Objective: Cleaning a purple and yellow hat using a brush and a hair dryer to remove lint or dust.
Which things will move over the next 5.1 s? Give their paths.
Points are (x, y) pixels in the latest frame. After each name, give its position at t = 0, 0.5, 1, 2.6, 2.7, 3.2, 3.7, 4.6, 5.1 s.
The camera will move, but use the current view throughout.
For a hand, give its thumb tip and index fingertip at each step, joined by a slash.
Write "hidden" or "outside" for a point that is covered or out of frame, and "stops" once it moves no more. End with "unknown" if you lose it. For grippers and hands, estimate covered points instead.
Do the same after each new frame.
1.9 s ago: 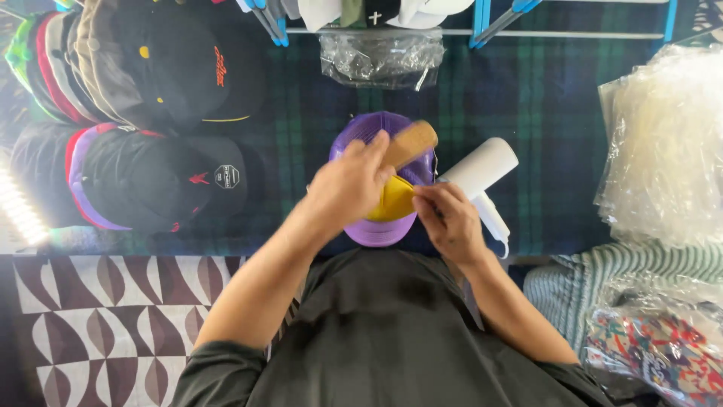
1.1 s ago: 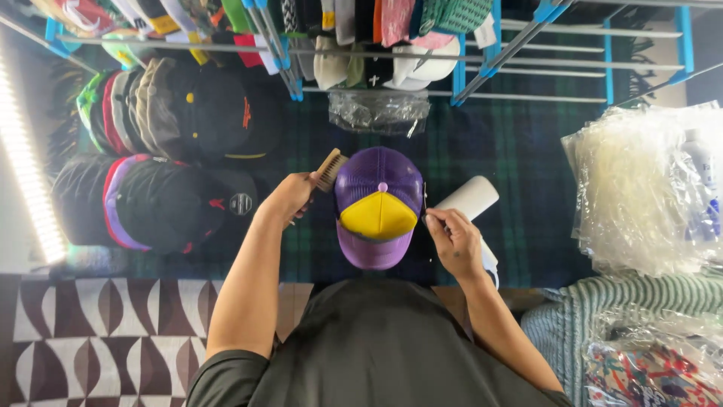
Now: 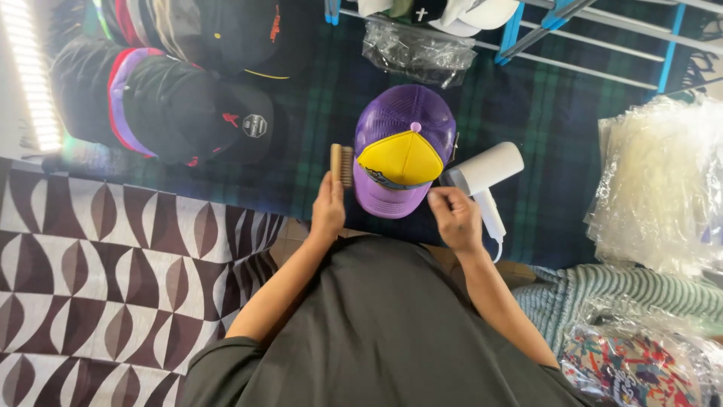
wooden brush: (339, 171) (357, 181) (381, 210) (474, 136) (413, 174) (451, 152) (446, 118) (400, 166) (464, 106)
left hand: (336, 182)/(329, 173) (339, 207)/(338, 195) (339, 175)/(352, 179) (344, 184)/(349, 184) (344, 184)/(349, 184) (344, 185)/(349, 186) (344, 184)/(349, 185) (344, 183)/(349, 184) (340, 185)/(344, 180)
right hand: (430, 194)/(428, 194) (376, 208)/(373, 187) (399, 225)/(398, 209) (472, 174)/(482, 159) (439, 192)/(447, 177) (460, 187)/(468, 173) (479, 149)/(470, 155) (442, 170)/(438, 161) (461, 156)/(473, 142)

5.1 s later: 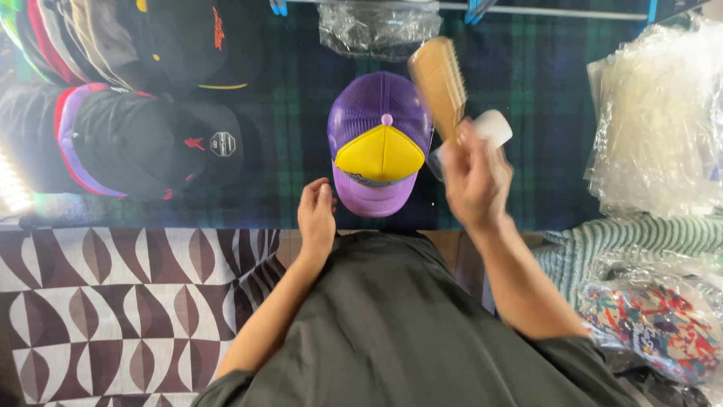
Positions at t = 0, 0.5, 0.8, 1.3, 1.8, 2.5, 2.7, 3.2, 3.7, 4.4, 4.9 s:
wooden brush: (442, 90) (391, 151) (315, 152) (316, 138) (314, 100) (329, 100) (310, 122) (334, 70) (314, 98) (323, 174) (364, 100)
left hand: (326, 187)/(330, 181) (376, 170)/(352, 128) (306, 156)/(310, 152) (308, 139)/(308, 136) (313, 113)/(303, 93) (317, 112)/(319, 100) (306, 126)/(302, 121) (328, 72)/(326, 66) (305, 98)/(304, 97) (321, 190)/(317, 169) (372, 123)/(357, 112)
right hand: (446, 145)/(457, 128) (386, 197)/(388, 183) (414, 183)/(415, 176) (408, 186)/(409, 181) (414, 185)/(414, 179) (419, 174)/(420, 172) (418, 173)/(419, 170) (412, 176)/(415, 176) (413, 176)/(411, 178) (413, 178)/(416, 176) (406, 116)/(385, 97)

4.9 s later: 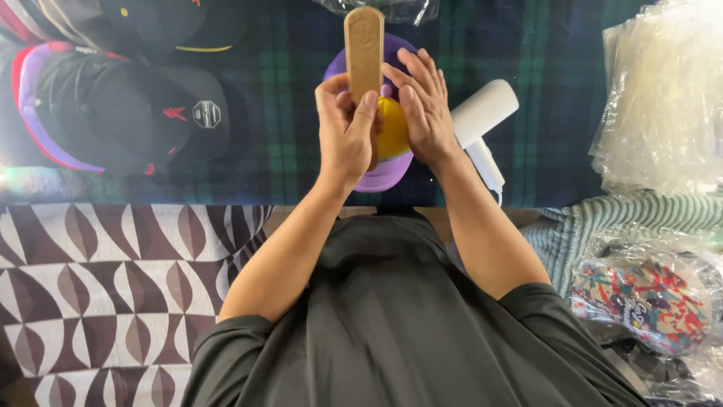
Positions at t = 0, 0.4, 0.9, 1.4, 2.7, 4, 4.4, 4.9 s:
wooden brush: (364, 70) (456, 61) (405, 97) (441, 79) (431, 74) (379, 182) (409, 186) (447, 168)
left hand: (372, 96)/(356, 84) (402, 91)/(395, 68) (371, 75)/(368, 43) (367, 71)/(365, 40) (366, 74)/(364, 44) (372, 74)/(370, 43) stops
right hand: (410, 89)/(387, 66) (460, 65)/(440, 60) (428, 120)/(440, 86) (453, 103)/(451, 86) (438, 111)/(443, 90) (406, 191)/(397, 174) (419, 205)/(425, 184) (450, 194)/(457, 173)

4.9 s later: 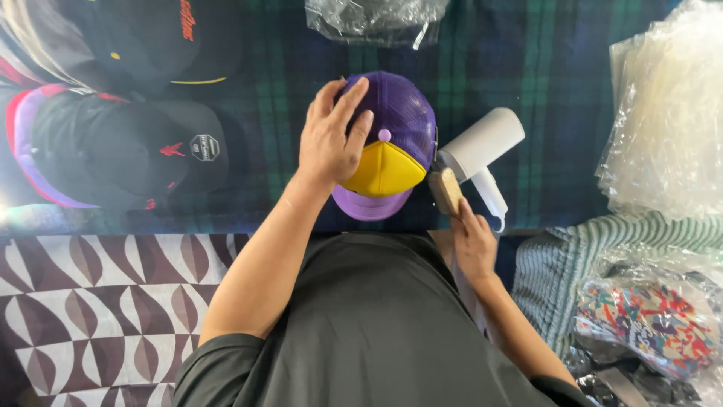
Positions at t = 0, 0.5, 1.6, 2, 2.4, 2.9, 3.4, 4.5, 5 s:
purple and yellow cap: (382, 145) (373, 151) (378, 154) (375, 149) (377, 150) (376, 153) (386, 163) (376, 146) (386, 172)
wooden brush: (448, 194) (437, 147) (358, 92) (423, 61) (414, 111) (511, 86) (331, 161) (277, 154) (277, 154)
left hand: (367, 113)/(364, 80) (358, 108)/(362, 77) (341, 129)/(324, 107) (335, 137)/(324, 112) (330, 135)/(320, 108) (333, 135)/(322, 107) (361, 204)/(313, 161) (320, 175)/(327, 165) (311, 175)/(317, 158)
right hand: (451, 221)/(458, 200) (456, 182)/(456, 165) (394, 92)/(380, 76) (451, 78)/(444, 67) (442, 141)/(439, 117) (502, 116)/(513, 103) (359, 219)/(360, 199) (409, 194)/(412, 177) (451, 226)/(453, 210)

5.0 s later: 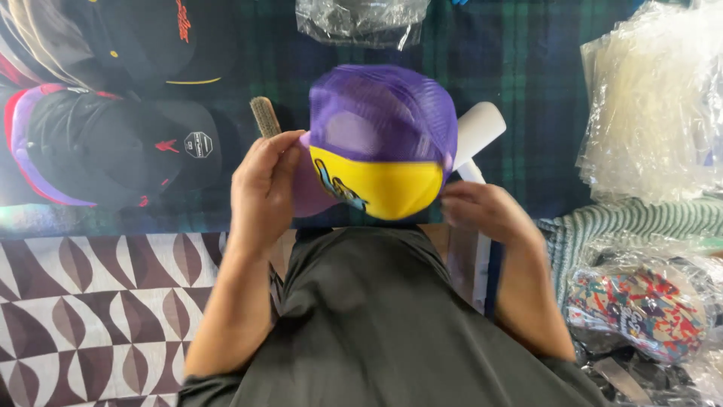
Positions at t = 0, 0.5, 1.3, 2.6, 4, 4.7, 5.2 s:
purple and yellow cap: (373, 141) (413, 208) (370, 107) (362, 103) stops
left hand: (300, 147)/(306, 131) (414, 151)/(413, 132) (325, 58)/(319, 49) (338, 181)/(340, 172) (338, 130)/(314, 93) (300, 188)/(271, 170) (301, 161)/(267, 156)
right hand: (439, 204)/(441, 190) (424, 163)/(433, 147) (416, 86)/(411, 82) (391, 181)/(391, 176) (388, 125)/(411, 81) (404, 134)/(423, 98) (398, 124)/(414, 92)

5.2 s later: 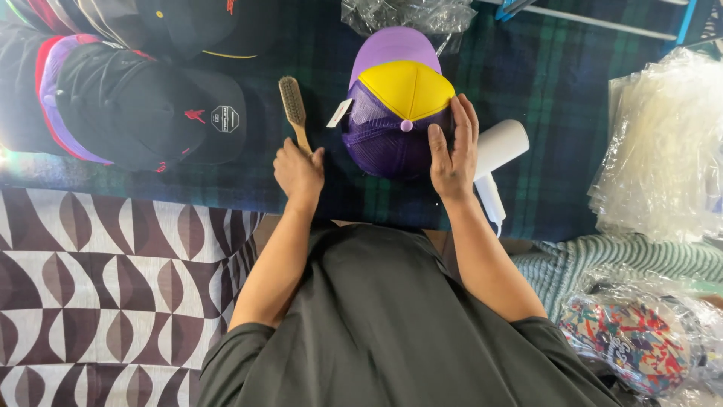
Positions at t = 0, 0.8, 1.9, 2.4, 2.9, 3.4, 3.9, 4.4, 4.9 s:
wooden brush: (296, 115) (341, 97) (371, 189) (324, 118) (330, 96) (385, 152) (458, 66) (450, 15) (425, 31)
left hand: (322, 153)/(289, 142) (338, 138)/(327, 105) (360, 192)/(345, 169) (335, 141)/(323, 115) (333, 120)/(329, 99) (360, 181)/(352, 153) (378, 133)/(385, 105) (378, 65)/(384, 48) (359, 92)/(362, 64)
right hand: (434, 129)/(454, 100) (428, 118)/(441, 92) (432, 118)/(441, 93) (433, 119)/(441, 93) (431, 119)/(440, 93) (431, 117)/(442, 90) (437, 121)/(447, 93) stops

